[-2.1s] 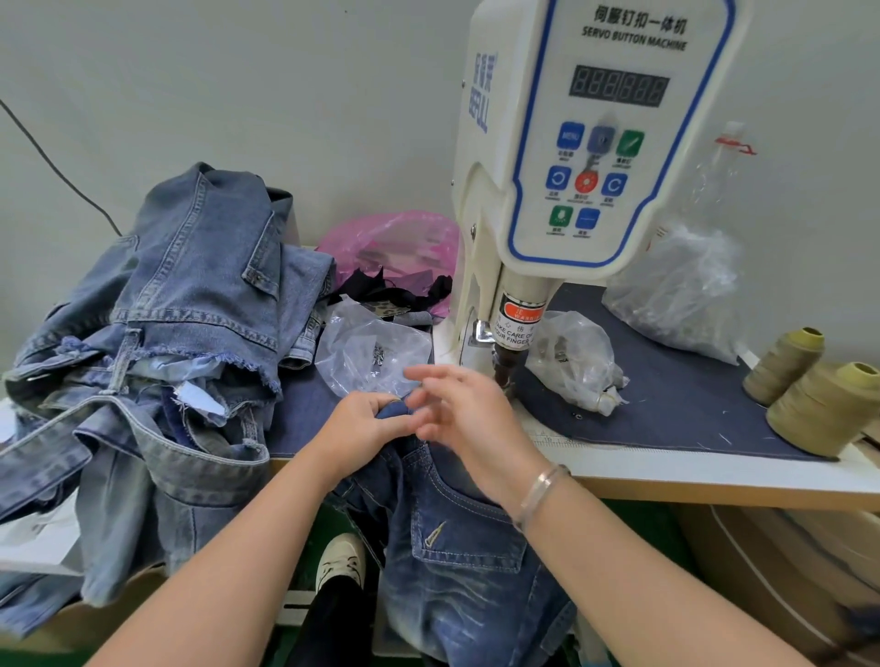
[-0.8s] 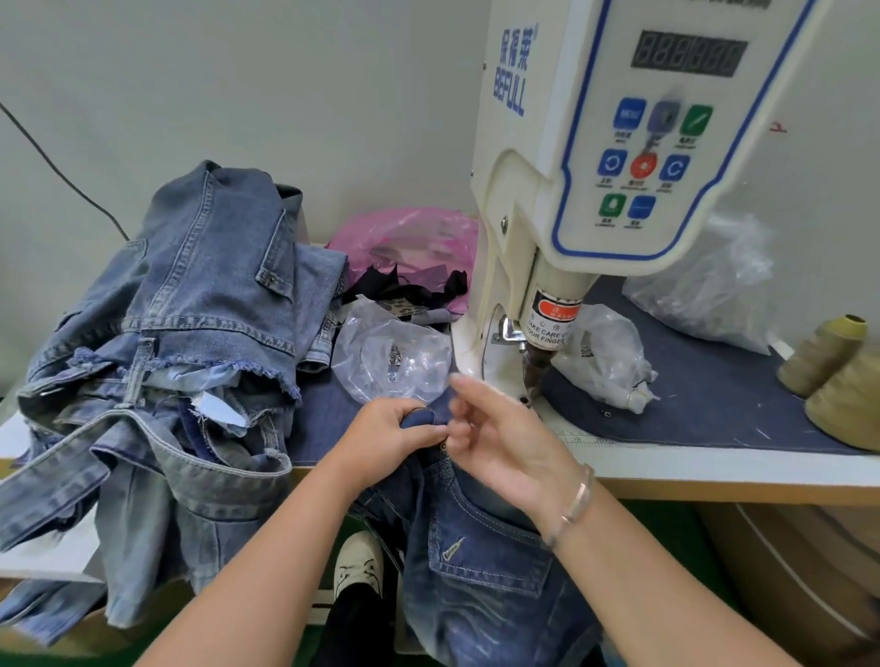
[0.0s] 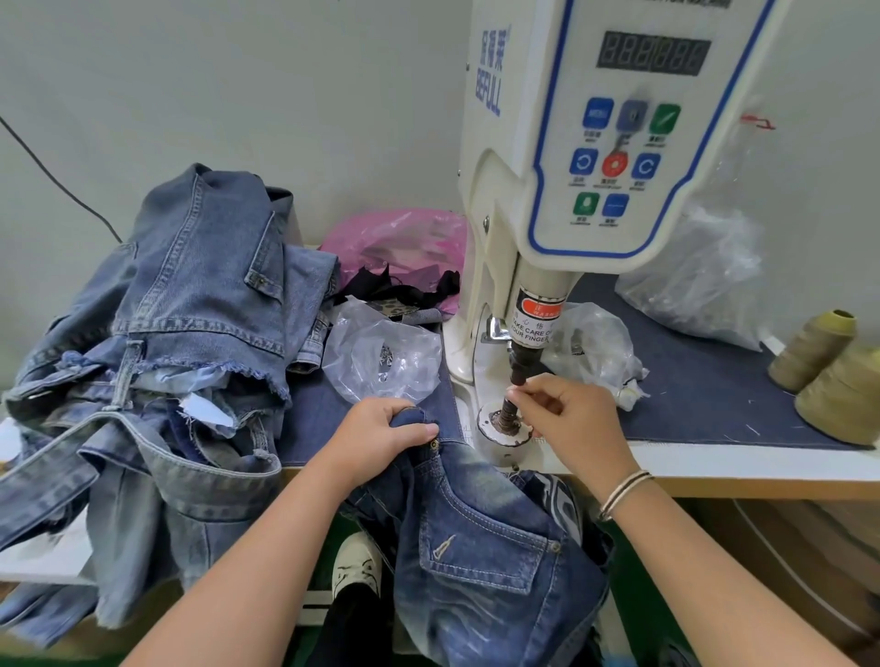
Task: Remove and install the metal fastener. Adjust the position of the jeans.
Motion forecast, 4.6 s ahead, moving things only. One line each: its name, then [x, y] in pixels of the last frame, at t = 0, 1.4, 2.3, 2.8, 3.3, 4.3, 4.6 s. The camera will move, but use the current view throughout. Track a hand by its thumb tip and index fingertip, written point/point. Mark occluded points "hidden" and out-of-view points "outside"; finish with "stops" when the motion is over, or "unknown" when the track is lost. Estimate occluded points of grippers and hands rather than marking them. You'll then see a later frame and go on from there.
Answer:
dark blue jeans: [484, 550] [525, 544] [510, 535] stops
left hand: [434, 426]/[418, 437] [468, 450]/[473, 438] [483, 409]/[476, 438] [487, 402]/[489, 426] [490, 395]/[494, 419] stops
right hand: [510, 394]/[510, 401] [562, 428]/[535, 440] [550, 428]/[557, 460] [543, 420]/[566, 455] [542, 414]/[557, 450] [545, 408]/[542, 445] [548, 409]/[544, 447]

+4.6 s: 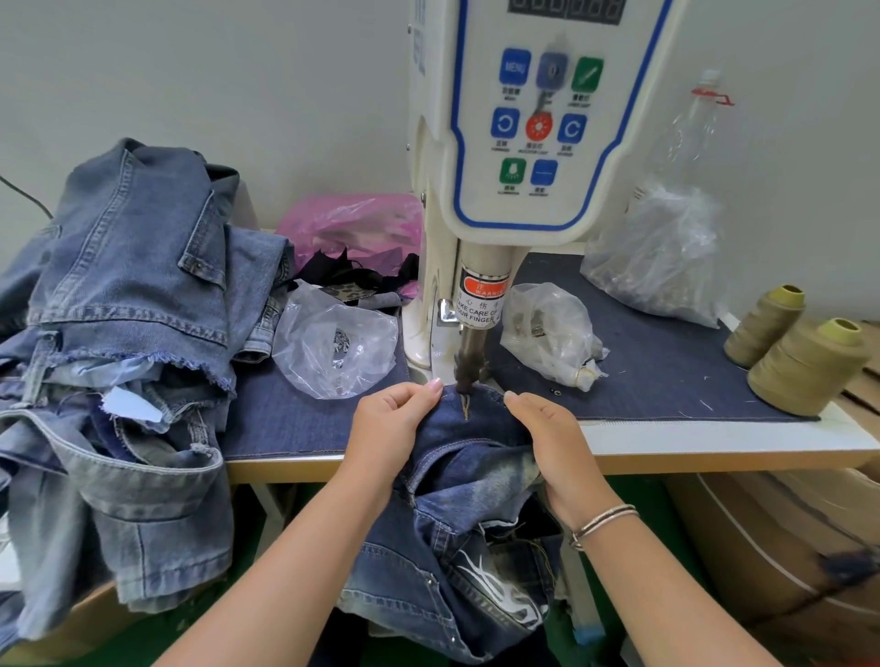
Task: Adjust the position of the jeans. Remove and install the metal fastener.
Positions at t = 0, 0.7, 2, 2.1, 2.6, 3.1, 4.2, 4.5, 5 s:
dark blue jeans: [457, 520] [442, 543] [409, 507] [410, 506] [412, 505] [401, 516] [382, 540] stops
left hand: [441, 378]/[450, 407] [439, 395]/[422, 442] [371, 384]/[361, 408] [375, 380]/[365, 398] [373, 382]/[365, 396] [382, 413]/[371, 414] [387, 406]/[375, 413] [389, 405]/[362, 421] [389, 407]/[356, 429]
right hand: [501, 391]/[500, 430] [485, 417]/[513, 455] [535, 335]/[535, 342] [527, 347]/[526, 345] [520, 356]/[538, 347] [483, 366]/[482, 381] [390, 409]/[369, 406] [352, 344]/[344, 352] [348, 359]/[336, 366]

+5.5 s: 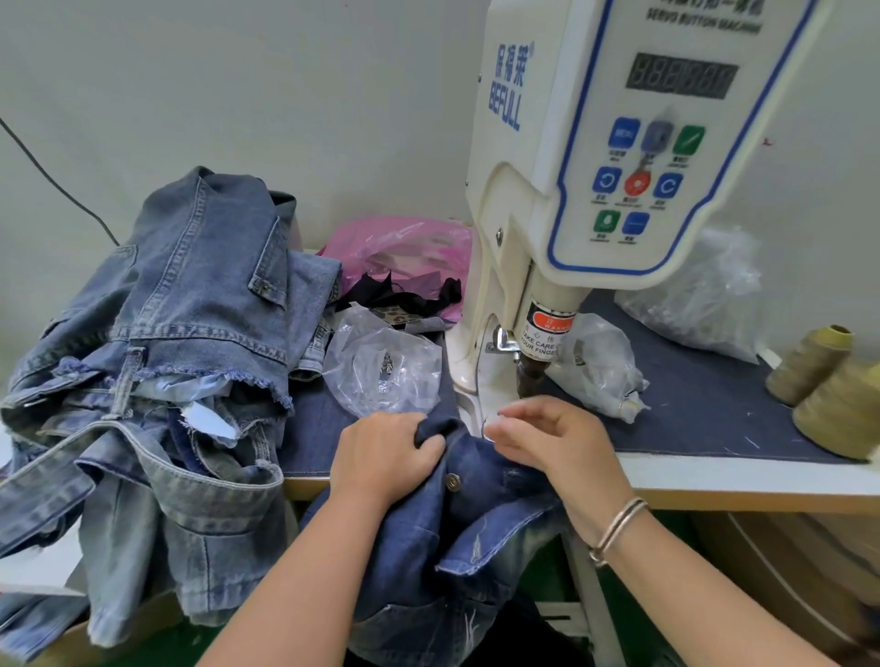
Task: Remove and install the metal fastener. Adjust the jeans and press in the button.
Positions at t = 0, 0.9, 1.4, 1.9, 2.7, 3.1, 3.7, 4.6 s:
dark blue jeans: [447, 550] [445, 549] [443, 541] [437, 533] [555, 564] [618, 586] [605, 601] [536, 536]
small metal fastener tack: [488, 430] [514, 407] [516, 410] [516, 410] hidden hidden hidden hidden
left hand: [435, 433]/[418, 433] [431, 434]/[415, 445] [416, 410]/[413, 439] [400, 405]/[401, 435] [501, 442]/[496, 384] [553, 503]/[608, 466] [575, 469]/[537, 478] [507, 429]/[497, 427]
right hand: [490, 424]/[493, 421] [532, 426]/[513, 403] [581, 487]/[585, 496] [518, 510]/[550, 501] [579, 369]/[586, 405] [616, 370]/[571, 389] [611, 516]/[596, 515] [549, 406]/[556, 418]

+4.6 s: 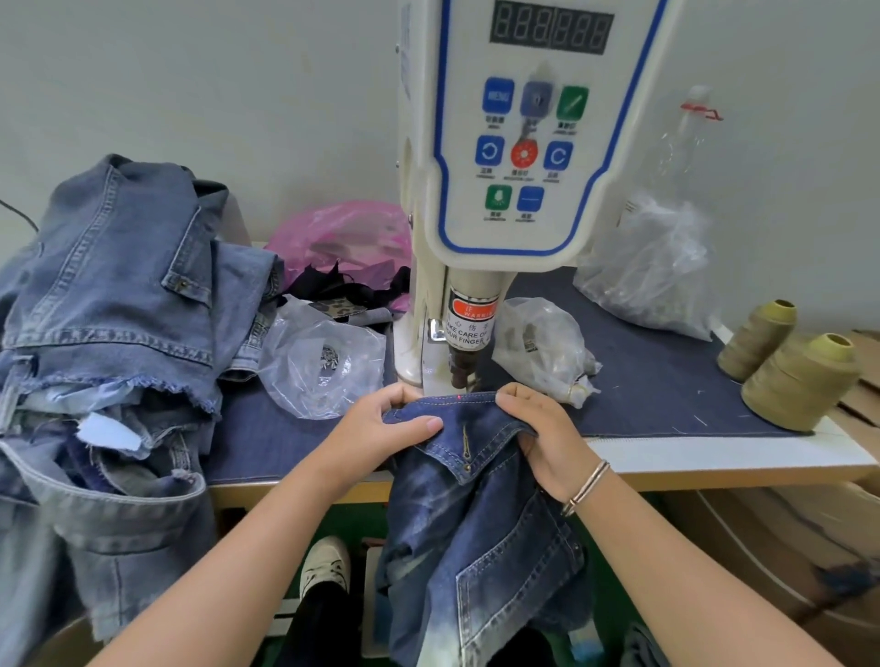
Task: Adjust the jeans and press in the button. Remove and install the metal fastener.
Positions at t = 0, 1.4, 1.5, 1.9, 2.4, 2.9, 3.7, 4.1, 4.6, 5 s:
dark blue jeans: [474, 529] [474, 547] [467, 551] [451, 549] [451, 551] [452, 552] [449, 561] [450, 559] [447, 559] [436, 571]
left hand: [443, 421]/[433, 420] [428, 435]/[415, 431] [422, 445]/[408, 439] [418, 449]/[398, 444] [418, 447]/[399, 443] [418, 447]/[400, 443] [421, 447]/[405, 445] [421, 446]/[409, 447] [422, 445]/[406, 445] [412, 423]/[420, 412]
right hand: [492, 394]/[497, 407] [486, 400]/[487, 410] [527, 363]/[518, 362] [524, 348]/[523, 350] [532, 346]/[530, 347] [529, 346]/[529, 347] [462, 393]/[461, 401] [462, 387]/[460, 396] [464, 382]/[446, 389] [372, 399]/[350, 395]

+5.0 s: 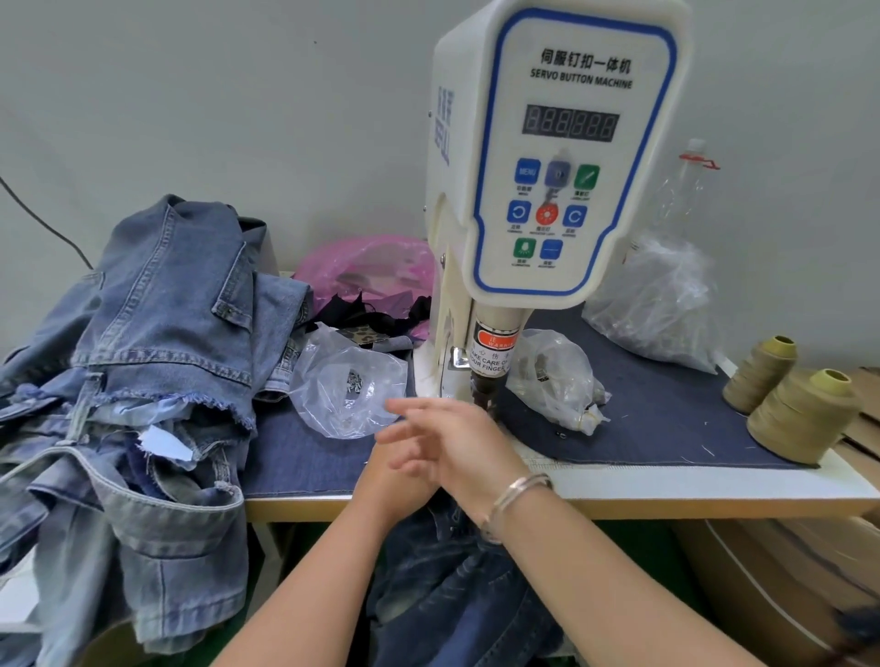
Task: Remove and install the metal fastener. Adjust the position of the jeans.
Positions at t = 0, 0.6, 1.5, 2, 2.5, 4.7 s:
dark blue jeans: [454, 591] [446, 574] [439, 574] [458, 573] [460, 576] [552, 474]
small metal fastener tack: hidden hidden hidden [462, 470] [478, 421] hidden
left hand: [432, 445]/[439, 436] [431, 457]/[423, 423] [436, 440]/[444, 428] [445, 464]/[428, 464] [441, 468]/[426, 467] [427, 320]/[453, 333]
right hand: [401, 420]/[380, 416] [365, 381]/[359, 383] [363, 373]/[360, 378] [458, 462]/[458, 466] [476, 415]/[479, 413] [696, 384]/[681, 365]

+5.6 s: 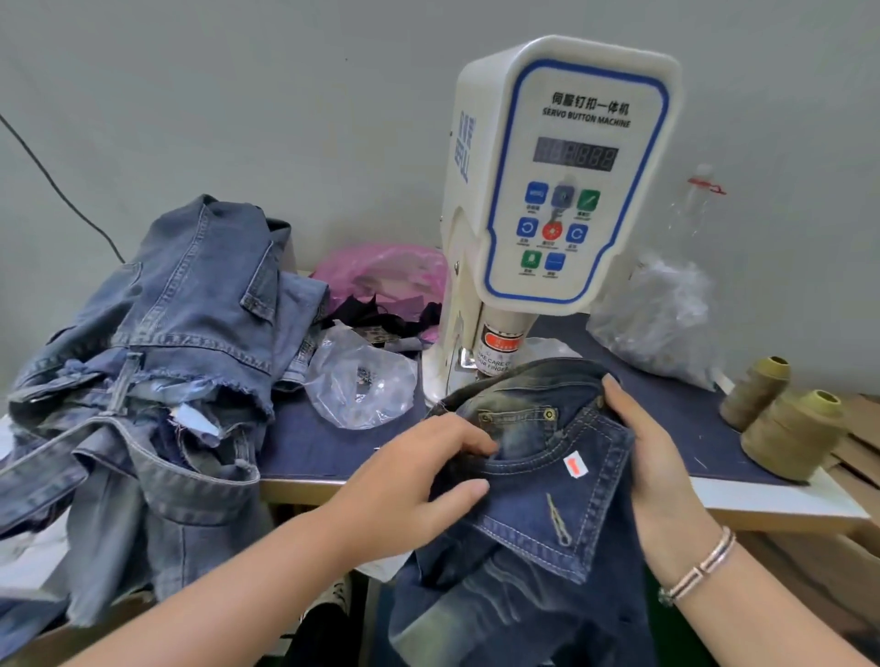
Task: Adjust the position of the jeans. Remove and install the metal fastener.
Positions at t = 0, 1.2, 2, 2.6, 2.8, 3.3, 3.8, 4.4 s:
dark blue jeans: [529, 529] [487, 527] [486, 543] [483, 550] [477, 553] [467, 563] [468, 563] [474, 563]
small metal fastener cap: hidden hidden hidden [473, 430] [468, 449] [474, 484] stops
left hand: [486, 483]/[496, 455] [454, 416]/[449, 429] [455, 422]/[453, 433] [453, 417]/[444, 441] [455, 431]/[431, 453] [459, 453]/[434, 468] [456, 449]/[431, 466] [452, 440]/[423, 457]
right hand: [591, 380]/[538, 380] [496, 412]/[497, 434] [494, 418]/[504, 442] [496, 424]/[502, 449] [528, 403]/[514, 414] [538, 378]/[538, 382] [541, 395]/[550, 387] [545, 370]/[547, 379]

